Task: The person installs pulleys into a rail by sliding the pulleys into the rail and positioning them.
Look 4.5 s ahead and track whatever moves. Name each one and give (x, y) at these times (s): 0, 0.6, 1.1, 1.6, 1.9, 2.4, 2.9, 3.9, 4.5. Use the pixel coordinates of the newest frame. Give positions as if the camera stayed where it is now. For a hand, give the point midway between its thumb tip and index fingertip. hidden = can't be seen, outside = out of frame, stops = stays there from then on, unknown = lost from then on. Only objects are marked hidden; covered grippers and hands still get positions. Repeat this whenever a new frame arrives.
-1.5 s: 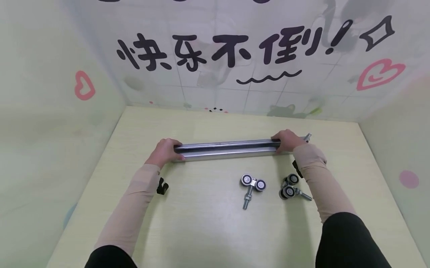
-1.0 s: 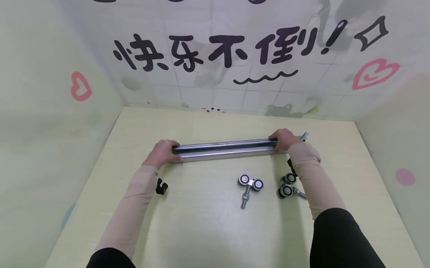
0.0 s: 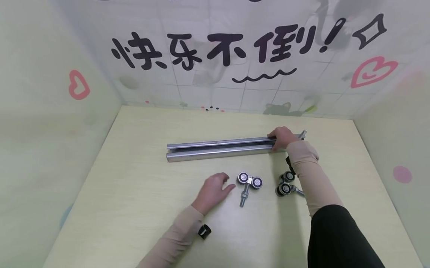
metal four-wheel pulley with bolt: (248, 185) (248, 185) (248, 185) (247, 184) (247, 182) (250, 180) (255, 180) (257, 179) (242, 171)
left hand: (226, 182) (239, 203) (234, 204) (229, 200) (229, 195) (236, 183) (246, 174) (252, 173) (235, 167)

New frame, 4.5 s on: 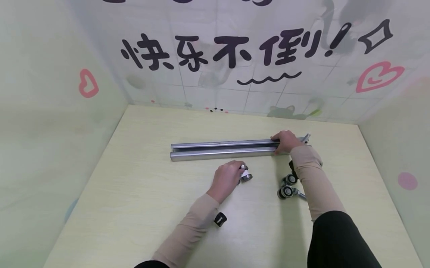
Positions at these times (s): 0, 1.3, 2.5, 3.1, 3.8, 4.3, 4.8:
metal four-wheel pulley with bolt: (245, 173) (234, 176) (228, 171) (204, 167) (177, 166) (164, 165) (156, 162)
left hand: (238, 168) (228, 171) (220, 166) (194, 162) (165, 160) (151, 158) (143, 155)

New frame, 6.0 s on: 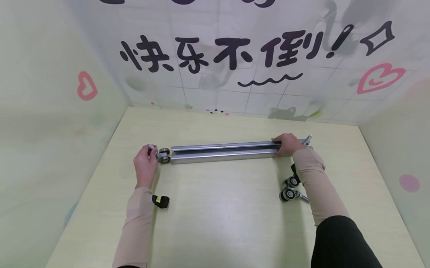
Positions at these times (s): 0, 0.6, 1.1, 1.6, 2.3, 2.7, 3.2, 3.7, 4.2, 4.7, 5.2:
metal four-wheel pulley with bolt: (161, 155) (165, 154) (168, 152) (171, 151) (177, 149) (180, 148) stops
left hand: (150, 147) (156, 147) (160, 146) (165, 146) (172, 145) (176, 145) (178, 145) (178, 146) (176, 151) (178, 153) (178, 155)

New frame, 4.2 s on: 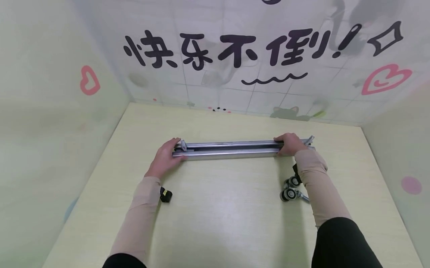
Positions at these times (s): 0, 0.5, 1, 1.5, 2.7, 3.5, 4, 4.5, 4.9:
right hand: (270, 147) (270, 147) (270, 147) (257, 142) (176, 145) (176, 144) (176, 144) (179, 145) (185, 145)

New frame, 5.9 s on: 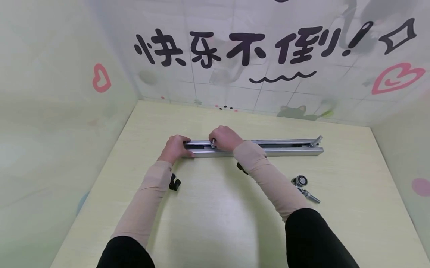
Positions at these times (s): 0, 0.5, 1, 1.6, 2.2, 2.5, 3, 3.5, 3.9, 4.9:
metal four-wheel pulley with bolt: (214, 144) (224, 144) (234, 143) (246, 143) (255, 143) (258, 143) stops
right hand: (207, 142) (218, 143) (228, 143) (239, 142) (248, 142) (251, 142) (255, 143) (258, 139) (275, 143) (280, 147)

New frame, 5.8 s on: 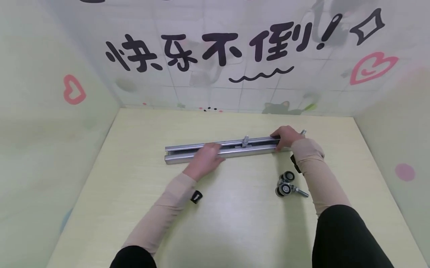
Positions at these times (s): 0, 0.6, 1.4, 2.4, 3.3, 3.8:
metal four-wheel pulley with bolt: (288, 186) (288, 186) (290, 185) (288, 185) (272, 184) (268, 184)
left hand: (217, 152) (278, 178) (282, 194) (278, 193) (261, 183) (258, 180)

